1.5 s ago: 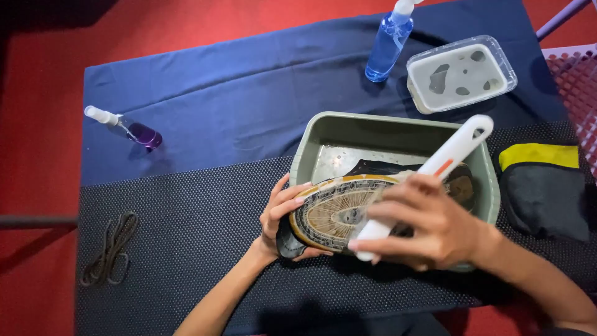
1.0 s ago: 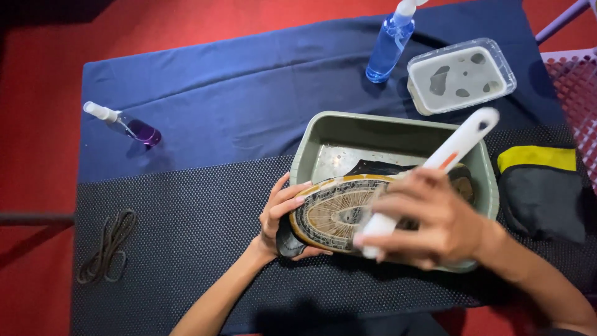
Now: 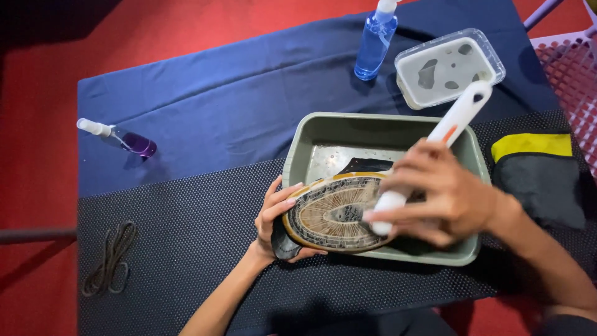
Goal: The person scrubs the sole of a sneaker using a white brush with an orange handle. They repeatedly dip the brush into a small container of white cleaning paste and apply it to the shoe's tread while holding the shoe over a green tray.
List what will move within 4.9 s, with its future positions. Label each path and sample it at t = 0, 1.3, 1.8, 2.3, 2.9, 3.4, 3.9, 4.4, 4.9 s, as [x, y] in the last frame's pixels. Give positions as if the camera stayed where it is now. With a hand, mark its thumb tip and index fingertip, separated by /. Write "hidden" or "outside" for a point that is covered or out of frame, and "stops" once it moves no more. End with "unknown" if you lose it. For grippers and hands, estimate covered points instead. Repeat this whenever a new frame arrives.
white brush with orange stripe: [431, 157] [439, 164] [443, 141] [442, 153] [443, 144] [430, 171] [435, 162] [425, 146] [395, 165]
right hand: [390, 227]/[367, 218] [407, 236]/[375, 232] [407, 207]/[383, 200] [410, 223]/[379, 218] [408, 209]/[381, 201] [400, 239]/[368, 236] [395, 228]/[361, 215] [383, 192]/[351, 196] [354, 220]/[325, 231]

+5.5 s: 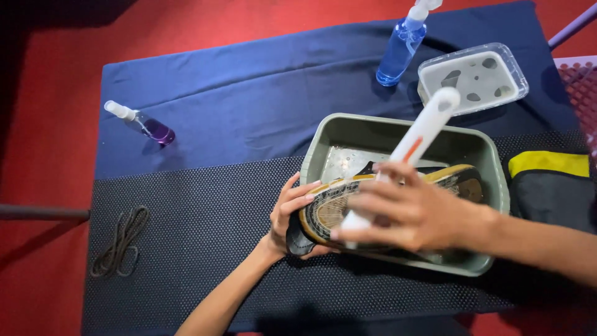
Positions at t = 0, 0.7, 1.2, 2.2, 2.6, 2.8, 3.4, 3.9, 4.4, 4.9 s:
black sneaker with tan sole: [385, 213] [384, 223] [382, 229] [381, 218] [383, 221] [385, 211] stops
white brush with orange stripe: [399, 166] [413, 145] [383, 140] [429, 135] [438, 150] [452, 134] [459, 145] [463, 142] [486, 147] [490, 159]
right hand: [362, 227]/[334, 233] [360, 189]/[333, 198] [334, 194]/[310, 200] [373, 178]/[348, 194] [396, 189]/[363, 196] [410, 173]/[378, 172] [418, 198]/[387, 191] [444, 173]/[402, 186] [455, 185]/[418, 195] [465, 209]/[412, 215]

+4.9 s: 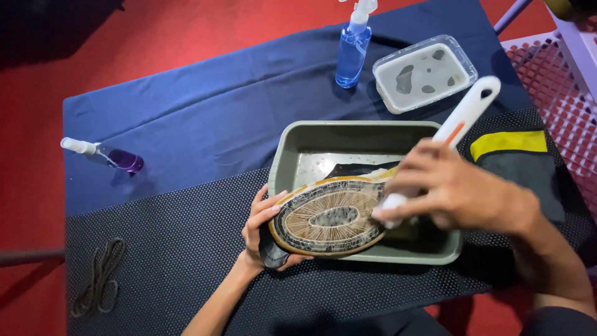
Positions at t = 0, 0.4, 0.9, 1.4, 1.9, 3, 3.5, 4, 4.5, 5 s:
white brush with orange stripe: [439, 150] [445, 137] [456, 129] [447, 127] [443, 131] [440, 158] [438, 151] [430, 150] [409, 161] [404, 150]
right hand: [426, 201]/[374, 214] [421, 178]/[381, 191] [431, 171]/[393, 187] [424, 167]/[383, 177] [423, 166]/[376, 175] [419, 213]/[378, 223] [420, 197]/[376, 209] [396, 208]/[364, 209] [377, 221]/[349, 223] [367, 201]/[355, 193]

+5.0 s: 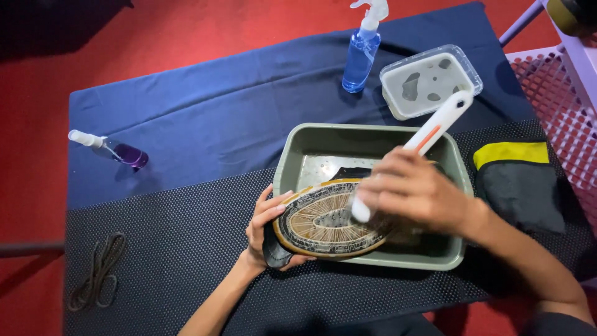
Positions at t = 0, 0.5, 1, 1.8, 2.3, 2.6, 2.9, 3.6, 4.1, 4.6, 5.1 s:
white brush with orange stripe: [412, 154] [401, 134] [381, 128] [357, 144] [336, 163] [325, 162] [313, 155] [307, 157] [323, 148] [331, 162] [342, 184]
left hand: [306, 259]/[282, 211] [313, 259]/[282, 210] [314, 258]/[282, 211] [312, 258]/[282, 210] [311, 259]/[283, 210] [311, 258]/[283, 210] [307, 260]/[280, 210] [289, 229]/[274, 203] [312, 257]/[281, 210] [300, 261]/[280, 210] [300, 258]/[280, 212]
right hand: [374, 203]/[362, 195] [361, 182]/[360, 177] [342, 181]/[341, 181] [320, 208]/[323, 209] [304, 236]/[304, 235] [296, 227]/[297, 229] [285, 225]/[283, 229] [276, 237]/[274, 232] [292, 224]/[292, 216] [303, 235]/[292, 232] [303, 258]/[305, 254]

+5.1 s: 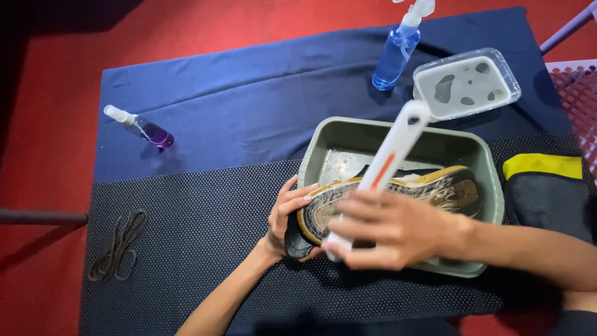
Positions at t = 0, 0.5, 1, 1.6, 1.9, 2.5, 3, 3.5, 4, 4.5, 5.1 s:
white brush with orange stripe: [379, 179] [384, 189] [401, 161] [420, 170] [418, 189] [432, 188] [434, 193] [446, 176] [462, 166] [491, 170] [511, 179]
left hand: [324, 250]/[308, 203] [327, 252]/[308, 202] [328, 252]/[306, 201] [329, 251]/[307, 201] [330, 251]/[308, 201] [330, 251]/[308, 201] [330, 251]/[308, 202] [328, 252]/[309, 201] [329, 251]/[310, 200] [338, 250]/[309, 202] [331, 251]/[310, 202]
right hand: [333, 249]/[335, 245] [342, 257]/[339, 257] [356, 224]/[353, 224] [368, 236]/[364, 237] [364, 253]/[365, 254] [383, 250]/[383, 247] [385, 256]/[395, 256] [403, 242]/[403, 237] [425, 224]/[411, 217] [467, 230]/[432, 211] [466, 230]/[444, 214]

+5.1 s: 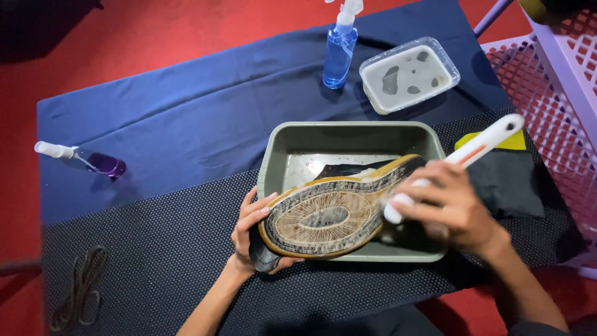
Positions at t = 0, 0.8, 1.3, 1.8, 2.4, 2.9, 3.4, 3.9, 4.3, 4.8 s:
white brush with orange stripe: [451, 165] [448, 161] [436, 151] [437, 153] [408, 149] [332, 156] [306, 153] [287, 144] [288, 179] [300, 173]
left hand: [296, 261]/[267, 215] [296, 263]/[267, 215] [293, 262]/[267, 214] [292, 261]/[265, 215] [292, 263]/[262, 215] [296, 259]/[263, 213] [293, 261]/[255, 210] [295, 261]/[255, 211] [284, 256]/[261, 211] [288, 257]/[263, 211]
right hand: [417, 221]/[398, 207] [413, 212]/[383, 191] [405, 188]/[371, 179] [392, 185]/[375, 179] [380, 181]/[348, 178] [287, 206]/[269, 209] [265, 215]/[258, 217] [257, 213]/[250, 217] [265, 255]/[255, 260] [269, 254]/[263, 251]

